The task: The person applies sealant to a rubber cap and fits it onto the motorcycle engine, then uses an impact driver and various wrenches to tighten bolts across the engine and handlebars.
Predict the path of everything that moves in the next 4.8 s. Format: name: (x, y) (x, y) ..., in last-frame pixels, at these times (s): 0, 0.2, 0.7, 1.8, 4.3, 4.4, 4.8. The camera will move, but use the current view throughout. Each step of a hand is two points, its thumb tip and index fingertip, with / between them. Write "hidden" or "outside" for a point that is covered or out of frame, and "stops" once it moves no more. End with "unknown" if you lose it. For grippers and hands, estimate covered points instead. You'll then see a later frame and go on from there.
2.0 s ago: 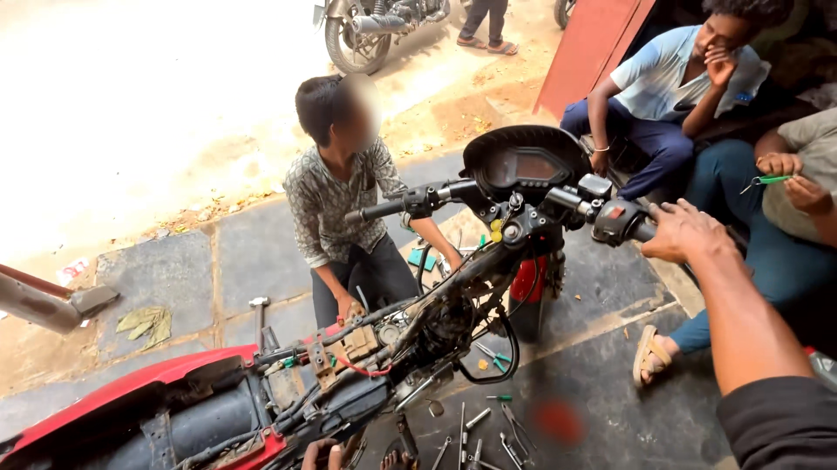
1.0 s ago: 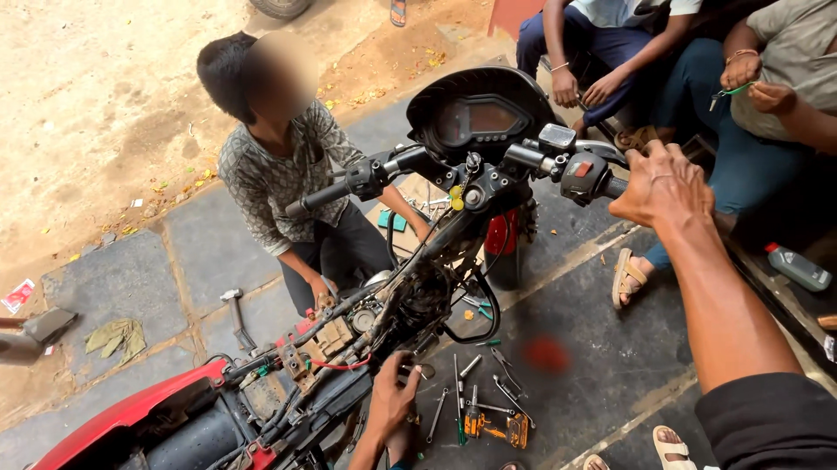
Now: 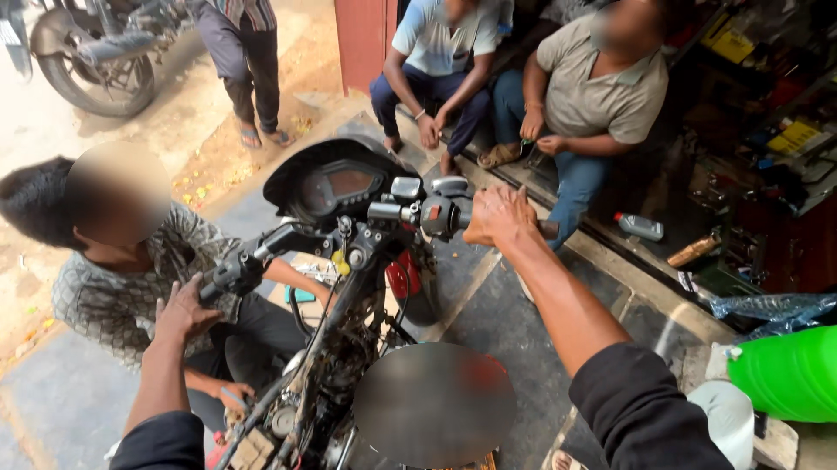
left hand: (222, 313)/(197, 269) (228, 310)/(208, 269) (228, 328)/(213, 294) (279, 273)/(267, 253) (267, 286)/(260, 247) (266, 286)/(258, 244) (268, 279)/(260, 257)

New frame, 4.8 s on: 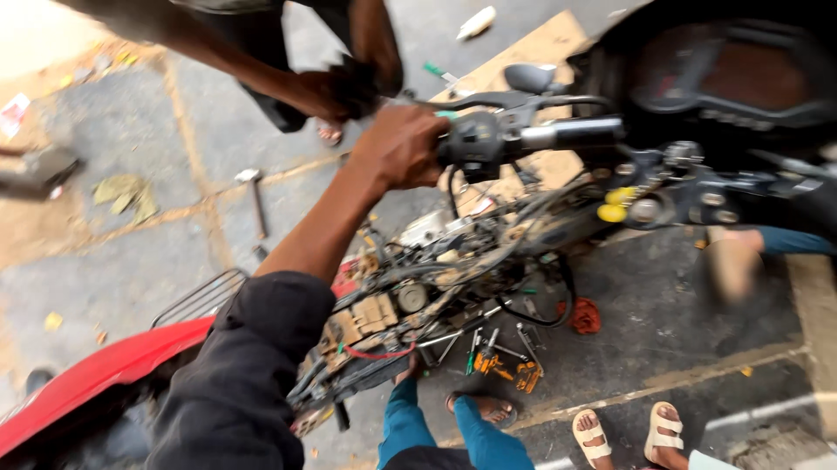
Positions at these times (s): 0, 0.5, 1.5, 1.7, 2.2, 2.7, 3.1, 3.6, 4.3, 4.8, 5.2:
left hand: (434, 165)/(443, 128) (432, 154)/(464, 107) (427, 150)/(442, 114) (426, 156)/(443, 117) (430, 160)/(448, 136) (429, 157)/(440, 129) (424, 167)/(440, 122) (424, 164)/(441, 139) (424, 166)/(438, 137) (421, 167)/(435, 117) (424, 166)/(440, 124)

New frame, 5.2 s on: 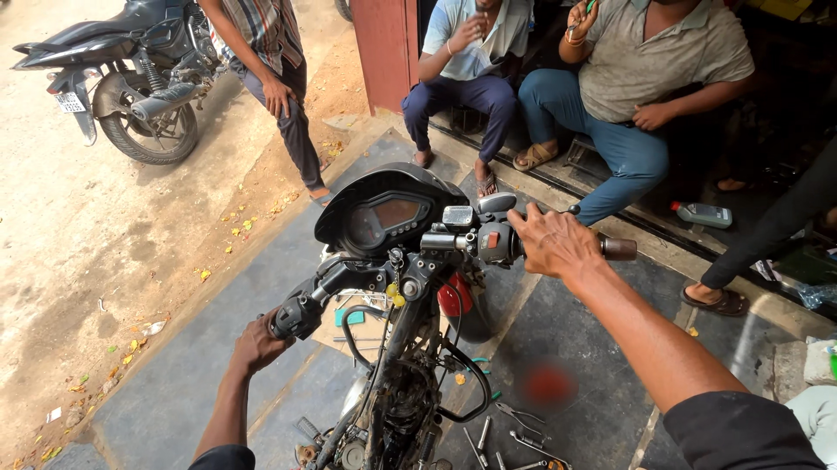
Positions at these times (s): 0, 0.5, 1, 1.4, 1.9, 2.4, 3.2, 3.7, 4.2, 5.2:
left hand: (291, 341)/(289, 307) (287, 339)/(291, 309) (289, 341)/(294, 315) (282, 339)/(288, 312) (277, 343)/(281, 319) (284, 341)/(283, 321) (288, 342)/(283, 326) (285, 342)/(282, 324) (284, 342)/(283, 319) (289, 333)/(288, 312)
right hand: (540, 251)/(518, 215) (528, 254)/(489, 209) (551, 208)/(536, 194) (547, 223)/(524, 207) (534, 228)/(509, 214) (519, 227)/(522, 196) (520, 226)/(511, 200) (520, 219)/(515, 192) (524, 221)/(522, 200) (525, 216)/(524, 199)

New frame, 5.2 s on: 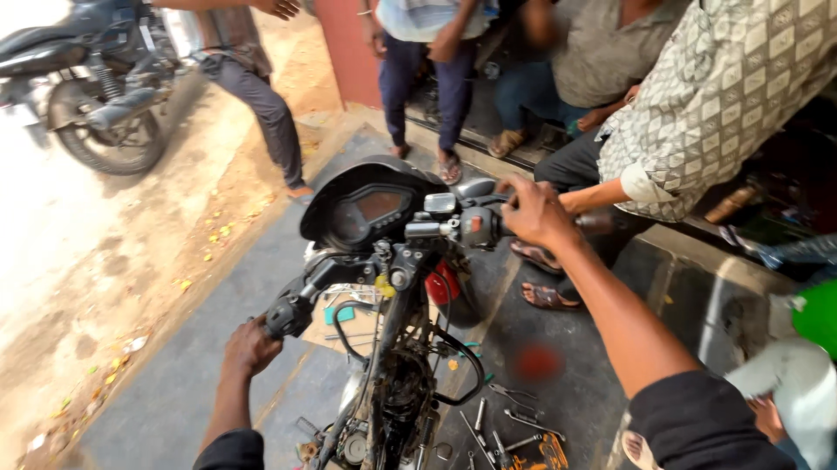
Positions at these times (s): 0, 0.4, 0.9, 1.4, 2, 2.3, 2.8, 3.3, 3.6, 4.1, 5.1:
left hand: (277, 338)/(275, 316) (279, 336)/(282, 314) (280, 335)/(282, 316) (281, 334)/(281, 315) (281, 333)/(274, 313) (287, 336)/(281, 312) (285, 349)/(281, 336) (287, 339)/(283, 322) (282, 343)/(274, 319) (282, 338)/(276, 317) (390, 245)/(376, 249)
right hand: (505, 207)/(504, 191) (510, 213)/(509, 197) (510, 211)/(511, 197) (532, 203)/(508, 190) (506, 199)/(510, 186) (510, 197)/(517, 180) (498, 200)/(510, 200) (497, 203)/(506, 197) (495, 207)/(501, 193) (509, 236)/(497, 203) (502, 255)/(517, 207)

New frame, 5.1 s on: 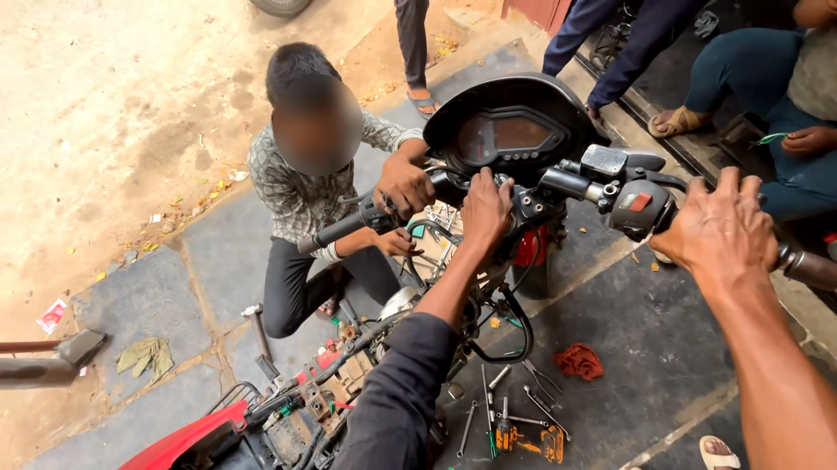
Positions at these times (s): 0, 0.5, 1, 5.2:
ignition key with yellow keychain: (498, 183) (498, 181) (495, 181) (462, 170)
left hand: (509, 178)/(491, 177) (503, 180)/(490, 175) (498, 177)/(488, 180) (334, 198)/(327, 176)
right hand: (646, 240)/(697, 189) (663, 239)/(702, 193) (666, 236)/(704, 183) unknown

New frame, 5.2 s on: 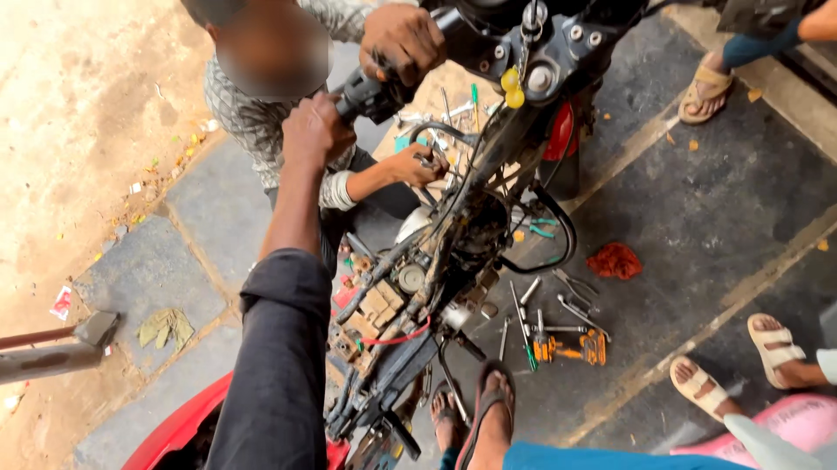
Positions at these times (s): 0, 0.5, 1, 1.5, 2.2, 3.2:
left hand: (347, 126)/(335, 99) (355, 122)/(335, 94) (352, 79)/(368, 106) (361, 85)/(370, 112) (347, 85)/(348, 102) (386, 139)/(353, 130)

